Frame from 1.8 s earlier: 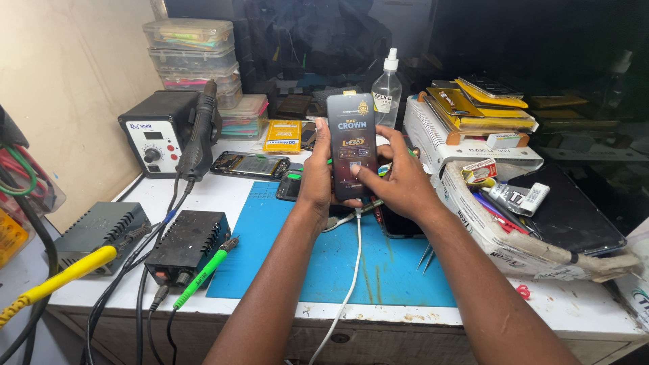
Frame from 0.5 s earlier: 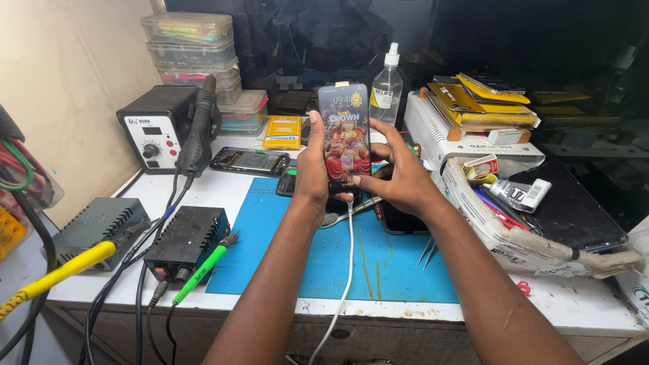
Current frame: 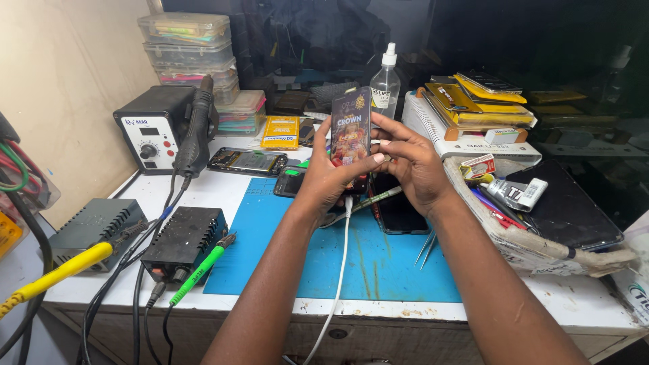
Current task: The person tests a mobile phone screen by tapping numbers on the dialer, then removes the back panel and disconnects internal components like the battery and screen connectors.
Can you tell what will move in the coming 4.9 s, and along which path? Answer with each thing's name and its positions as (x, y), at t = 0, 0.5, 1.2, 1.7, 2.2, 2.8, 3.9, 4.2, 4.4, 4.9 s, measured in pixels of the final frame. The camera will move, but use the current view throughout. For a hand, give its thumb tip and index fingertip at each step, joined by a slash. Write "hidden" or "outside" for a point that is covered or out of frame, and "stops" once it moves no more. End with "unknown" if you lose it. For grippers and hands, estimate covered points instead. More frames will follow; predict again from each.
phone display panel with green backing: (351, 134) (356, 136) (358, 135) (356, 134) (357, 135) (357, 136) (310, 123) (289, 129) (284, 126) (284, 129)
phone body with exposed battery: (353, 140) (359, 144) (360, 143) (358, 142) (359, 143) (359, 143) (313, 131) (294, 135) (290, 132) (289, 131)
left hand: (379, 157)/(330, 116) (377, 169)/(345, 115) (381, 170)/(338, 117) (381, 169)/(349, 122) (383, 171)/(347, 122) (381, 171)/(352, 124) (345, 146)/(289, 118) (324, 139)/(279, 127) (319, 131)/(277, 130) (311, 126)/(288, 127)
right hand: (388, 142)/(370, 118) (378, 140)/(374, 120) (380, 138)/(374, 122) (381, 138)/(371, 120) (380, 137)/(372, 121) (381, 137)/(373, 120) (360, 148)/(346, 158) (324, 198)/(333, 202) (319, 180)/(321, 196) (328, 171)/(335, 184)

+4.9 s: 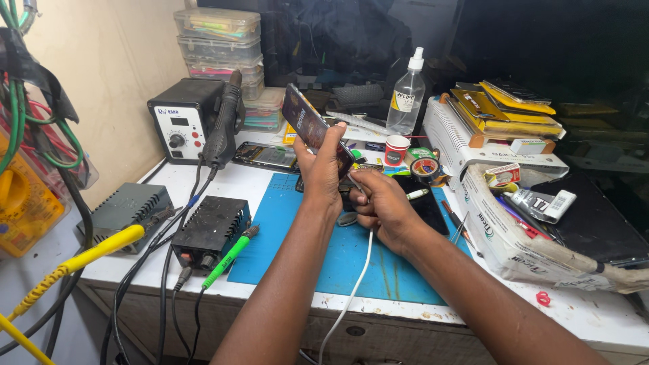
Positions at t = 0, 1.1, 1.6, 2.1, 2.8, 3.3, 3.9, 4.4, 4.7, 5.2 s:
phone display panel with green backing: (312, 127) (304, 131) (329, 122) hidden hidden hidden hidden hidden hidden hidden
phone body with exposed battery: (317, 129) (309, 133) (334, 128) (366, 153) (373, 156) (376, 162) (377, 161) (379, 165) (374, 160) (330, 156)
white charging cable: (363, 269) (361, 271) (377, 314) stops
left hand: (341, 126)/(315, 125) (333, 123)/(301, 134) (344, 119)/(338, 120) (361, 129)/(389, 157) (368, 134)/(395, 164) (379, 143)/(405, 174) (378, 141)/(405, 172) (388, 146)/(413, 172) (376, 139)/(404, 166) (309, 128)/(341, 140)
right hand: (354, 170)/(360, 183) (354, 166)/(366, 182) (385, 147)/(378, 156) (392, 149)/(395, 144) (393, 151)/(396, 144) (395, 156)/(400, 154) (396, 152)/(398, 145) (398, 152)/(400, 151) (398, 148)/(400, 148) (394, 142)/(397, 139)

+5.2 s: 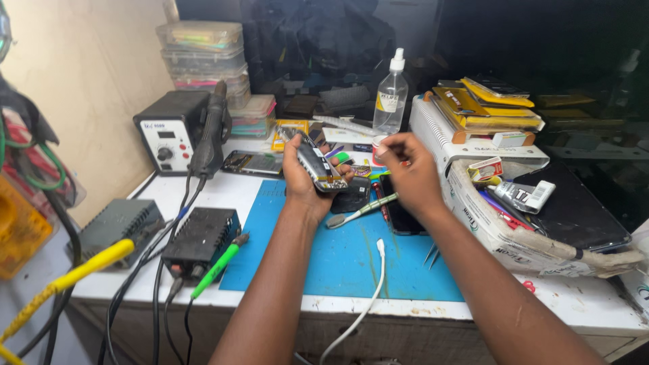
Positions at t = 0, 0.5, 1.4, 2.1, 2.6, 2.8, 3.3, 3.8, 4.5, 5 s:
phone body with exposed battery: (315, 162) (326, 165) (326, 166) (325, 159) (322, 159) (326, 160) (344, 158) (339, 162) (342, 157) (353, 142)
left hand: (293, 136)/(326, 146) (300, 137)/(336, 148) (302, 135)/(336, 144) (292, 135)/(339, 148) (286, 140)/(327, 139) (289, 139)/(337, 144) (321, 137)/(360, 148) (295, 142)/(336, 132) (295, 137)/(336, 126) (294, 136)/(338, 127)
right hand: (376, 146)/(379, 142) (354, 193)/(352, 184) (353, 200)/(350, 190) (370, 189)/(355, 179) (369, 197)/(348, 180) (363, 187)/(354, 163) (351, 197)/(367, 158) (348, 201)/(372, 156) (348, 200)/(383, 146) (359, 186)/(397, 137)

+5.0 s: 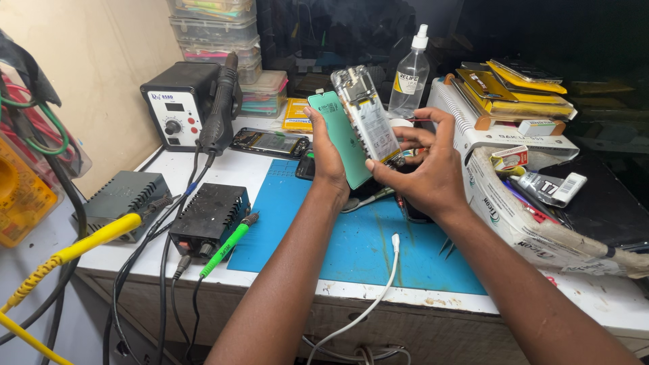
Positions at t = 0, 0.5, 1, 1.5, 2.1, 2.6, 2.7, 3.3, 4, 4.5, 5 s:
phone display panel with green backing: (340, 139) (343, 139) (340, 144) (307, 142) (292, 127) (302, 132) (312, 134) (292, 137) (281, 141) (277, 134) (277, 134)
phone body with exposed battery: (369, 120) (410, 90) (444, 70) (440, 73) (440, 76) (440, 79) (439, 79) (436, 79) (435, 81) (420, 94) (415, 94)
left hand: (305, 111)/(352, 104) (312, 110)/(358, 118) (302, 111)/(345, 123) (269, 127)/(307, 129) (326, 134)/(296, 120) (320, 147)/(286, 137) (325, 149)/(291, 140) (325, 146)/(291, 133) (303, 150)/(283, 159) (297, 130)/(266, 175) (312, 113)/(292, 133)
right hand: (373, 168)/(418, 115) (402, 138)/(458, 97) (432, 123)/(488, 93) (430, 124)/(485, 94) (430, 125)/(485, 95) (426, 127)/(482, 94) (426, 128)/(483, 94) (425, 129)/(481, 95) (422, 131)/(479, 97) (407, 141)/(465, 100) (405, 144)/(458, 102)

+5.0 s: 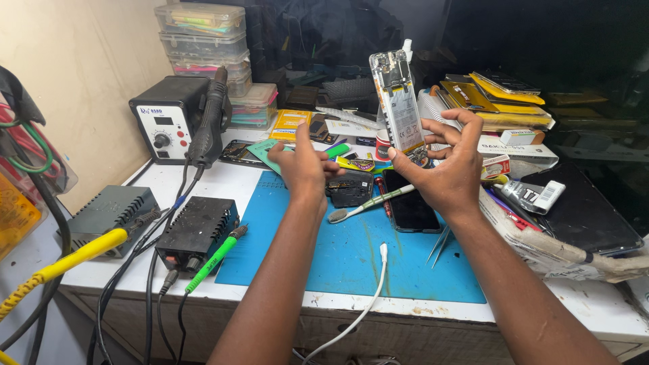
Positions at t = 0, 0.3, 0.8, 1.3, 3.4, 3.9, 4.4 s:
phone display panel with green backing: (268, 153) (268, 153) (268, 153) (268, 153) (275, 147) (275, 118) (293, 124)
phone body with exposed battery: (400, 109) (387, 115) (367, 132) (365, 155) (358, 272) stops
left hand: (302, 124)/(283, 143) (333, 115)/(349, 126) (323, 117)/(345, 138) (388, 311)/(346, 294) (271, 151)/(242, 168) (267, 132)/(242, 134) (287, 147)/(282, 142)
right hand: (393, 155)/(444, 115) (384, 163)/(410, 130) (373, 178)/(397, 140) (364, 200)/(396, 167) unknown

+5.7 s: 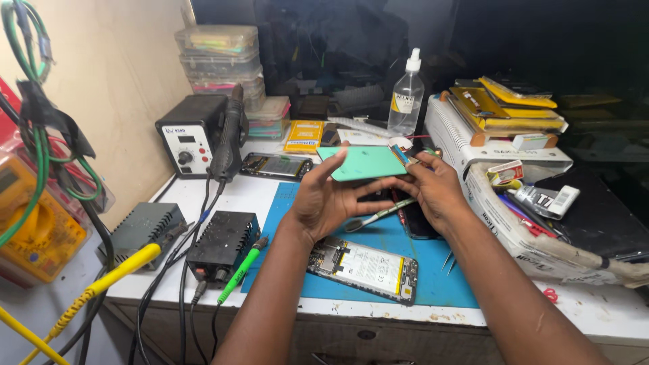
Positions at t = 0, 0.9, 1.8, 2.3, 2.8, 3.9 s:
phone display panel with green backing: (363, 162) (355, 235) (356, 233) (355, 230) (354, 234) (347, 218)
left hand: (340, 149)/(371, 143) (362, 172)/(387, 196) (366, 176)/(386, 192) (368, 170)/(387, 186) (369, 174)/(389, 191) (321, 146)/(369, 169)
right hand: (408, 163)/(411, 154) (380, 186)/(383, 158) (388, 185)/(384, 175) (386, 178)/(381, 167) (392, 195)/(382, 172) (448, 213)/(439, 204)

